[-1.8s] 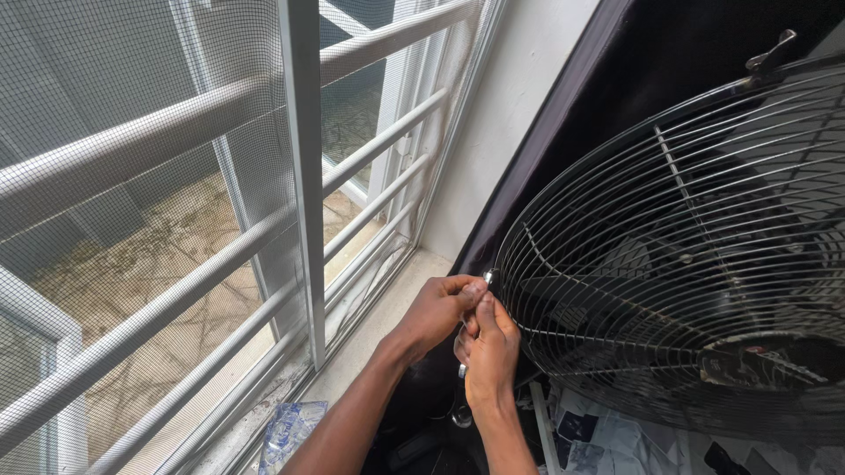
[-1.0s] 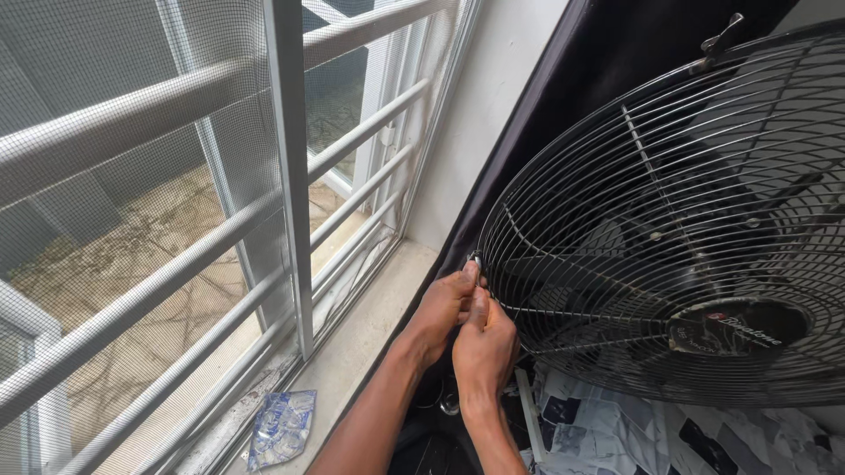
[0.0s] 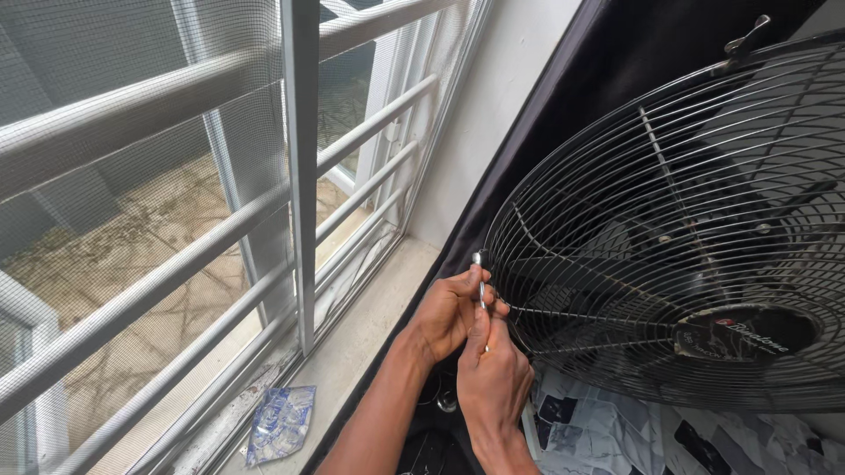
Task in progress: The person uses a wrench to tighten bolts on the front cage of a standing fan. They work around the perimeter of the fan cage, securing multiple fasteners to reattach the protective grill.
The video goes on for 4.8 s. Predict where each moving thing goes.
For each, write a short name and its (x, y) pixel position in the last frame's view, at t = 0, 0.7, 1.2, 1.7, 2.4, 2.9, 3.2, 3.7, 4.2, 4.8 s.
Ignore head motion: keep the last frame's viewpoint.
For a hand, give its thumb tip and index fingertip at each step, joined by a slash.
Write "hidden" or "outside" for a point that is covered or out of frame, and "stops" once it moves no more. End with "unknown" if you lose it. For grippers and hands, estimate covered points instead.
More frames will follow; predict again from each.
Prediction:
small silver wrench: (482, 302) (486, 302) (479, 300) (478, 302) (476, 306) (472, 301) (475, 298) (469, 306) (479, 324) (479, 315)
left hand: (477, 263)/(489, 276) (474, 259)/(484, 270) (478, 266)/(483, 266) (477, 261)/(479, 258) (473, 261)/(472, 256) (471, 267)/(476, 261) (472, 262)/(474, 262) (461, 253)/(467, 259) (468, 274)/(485, 283) (465, 268)/(473, 270)
right hand: (479, 315)/(481, 312) (484, 322)/(486, 345) (479, 331)/(491, 360) (477, 331)/(489, 359) (478, 342)/(490, 365) (479, 337)/(485, 362) (482, 334)/(483, 360) (483, 346)/(478, 351) (497, 339)/(468, 344) (487, 335)/(464, 338)

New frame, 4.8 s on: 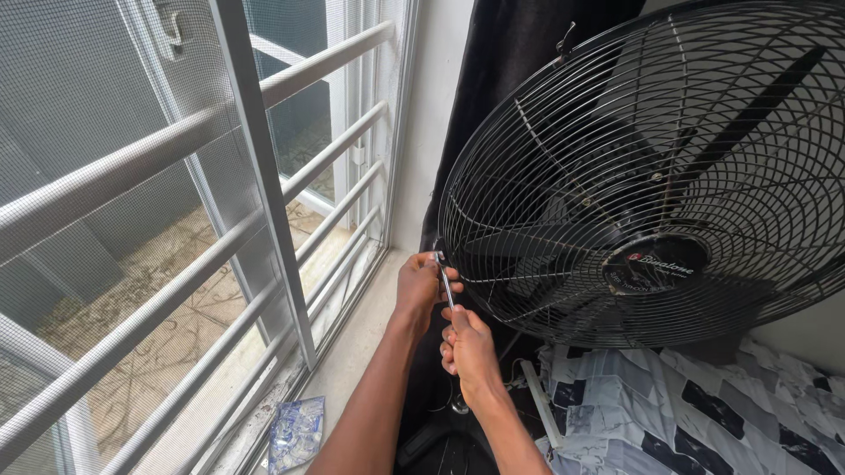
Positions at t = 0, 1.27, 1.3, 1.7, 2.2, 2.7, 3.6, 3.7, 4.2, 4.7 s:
small silver wrench: (449, 293) (448, 288) (450, 287) (444, 291) (446, 287) (445, 273) (439, 281) (442, 280) (446, 285) (449, 287)
left hand: (431, 256)/(440, 258) (437, 244)/(442, 251) (438, 244)/(442, 252) (440, 249)/(446, 256) (435, 243)/(446, 259) (428, 242)/(442, 249) (424, 244)/(435, 249) (427, 244)/(439, 250) (440, 241)/(447, 250) (435, 243)/(445, 248)
right hand: (456, 306)/(440, 314) (444, 304)/(456, 328) (444, 305)/(456, 330) (442, 308)/(451, 331) (448, 310)/(450, 315) (444, 285)/(449, 299) (437, 302)/(449, 324) (438, 303)/(449, 325) (444, 303)/(447, 326) (461, 306)/(441, 325)

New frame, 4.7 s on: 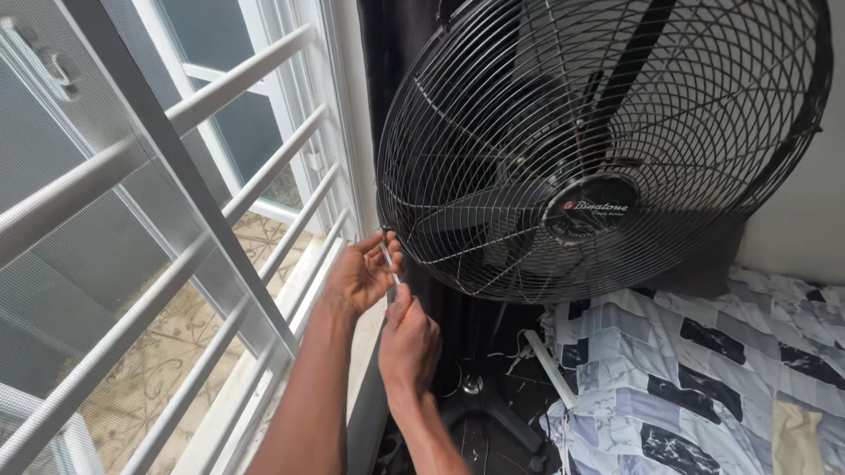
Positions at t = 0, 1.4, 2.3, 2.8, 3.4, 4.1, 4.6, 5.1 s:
small silver wrench: (395, 273) (379, 268) (390, 270) (382, 273) (399, 318) (492, 346) (525, 357) (534, 347)
left hand: (379, 234)/(389, 237) (369, 233)/(372, 242) (390, 229)/(395, 236) (390, 232)/(386, 245) (382, 280)/(398, 292) (484, 324)/(491, 319) (521, 335)/(518, 333) (528, 322)/(531, 321)
right hand: (402, 289)/(391, 312) (384, 292)/(398, 315) (395, 283)/(378, 316) (384, 279)/(359, 321) (412, 338)/(395, 352) (507, 362)/(498, 358) (528, 370)/(526, 366) (537, 350)/(526, 352)

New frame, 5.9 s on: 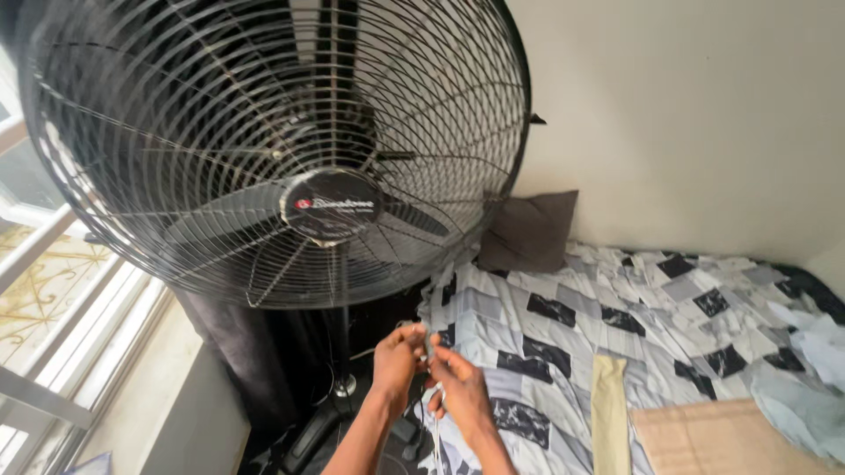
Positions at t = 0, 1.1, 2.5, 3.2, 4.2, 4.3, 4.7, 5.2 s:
small silver wrench: (429, 351) (493, 255) (503, 254) (493, 249) (494, 243) (494, 237) (500, 242) (501, 239)
left hand: (419, 330)/(427, 331) (457, 249)/(462, 244) (484, 248)/(458, 242) (476, 246)/(463, 240) (479, 244)/(484, 244) (478, 240)/(486, 243) (486, 241)/(493, 242) (489, 234)/(496, 245)
right hand: (436, 362)/(430, 352) (507, 259)/(496, 254) (512, 258)/(501, 247) (509, 252)/(500, 248) (502, 244)/(495, 242) (501, 242)/(493, 239) (497, 246)/(490, 243) (507, 236)/(501, 238)

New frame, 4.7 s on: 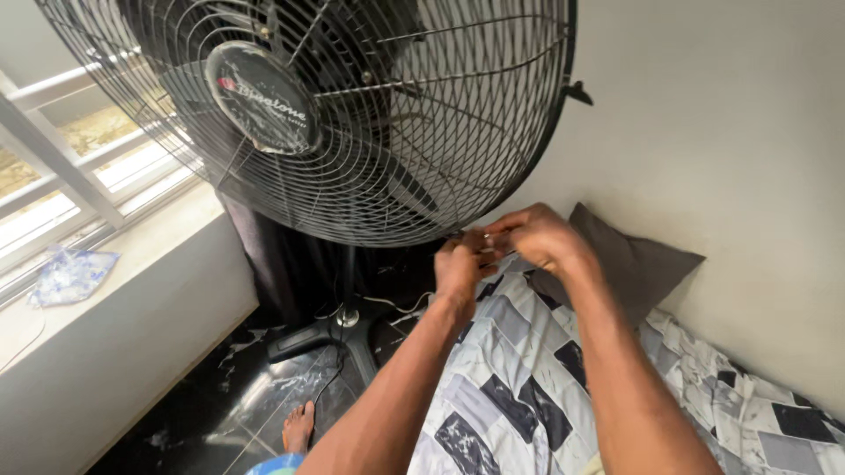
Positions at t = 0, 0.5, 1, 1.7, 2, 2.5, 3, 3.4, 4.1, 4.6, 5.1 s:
small silver wrench: (494, 237) (495, 233) (500, 238) (466, 256) (467, 246) (490, 232) (489, 221) (484, 220) (481, 214) (481, 227) (486, 220)
left hand: (475, 227)/(487, 233) (479, 220)/(488, 238) (469, 221)/(481, 238) (467, 237)/(457, 239) (462, 235)/(466, 238) (459, 227)/(466, 221) (447, 238)/(452, 209) (423, 229)/(442, 213) (419, 228)/(438, 214) stops
right hand: (487, 240)/(483, 233) (500, 232)/(497, 232) (485, 236)/(483, 235) (462, 261)/(459, 255) (477, 255)/(475, 242) (511, 222)/(504, 214) (515, 205)/(506, 201) (503, 203)/(496, 201) (498, 209)/(491, 206) (490, 228)/(482, 220) (493, 214)/(486, 208)

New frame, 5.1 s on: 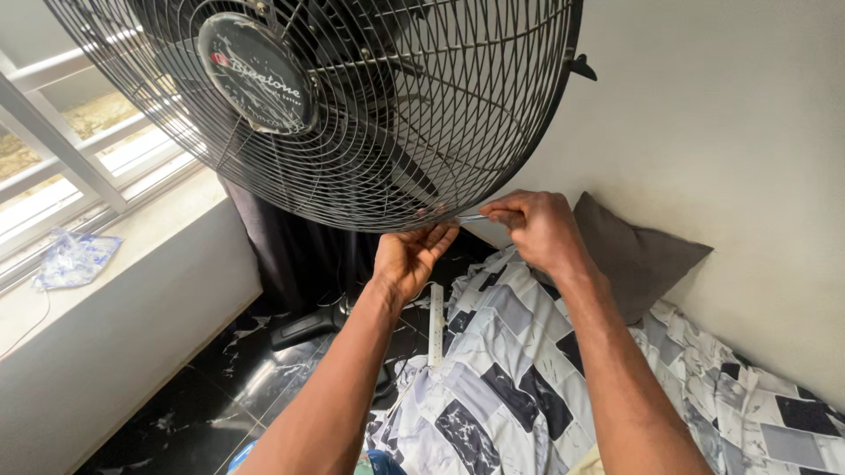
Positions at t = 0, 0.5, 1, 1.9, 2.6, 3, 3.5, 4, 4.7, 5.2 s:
small silver wrench: (486, 218) (483, 218) (489, 221) (480, 230) (476, 223) (474, 236) (470, 254) (472, 231) (458, 234) (459, 250)
left hand: (418, 221)/(434, 212) (419, 216)/(435, 212) (421, 218)/(438, 214) (415, 215)/(435, 211) (413, 216)/(434, 212) (413, 217)/(436, 211) (402, 217)/(413, 210) (324, 213)/(394, 219) (324, 209)/(396, 214) (301, 204)/(366, 185)
right hand: (493, 212)/(486, 205) (488, 216)/(485, 206) (492, 222)/(487, 215) (479, 232)/(467, 223) (478, 230)/(464, 215) (479, 240)/(463, 229) (475, 256)/(472, 245) (479, 232)/(468, 221) (461, 243)/(448, 223) (459, 257)/(451, 242)

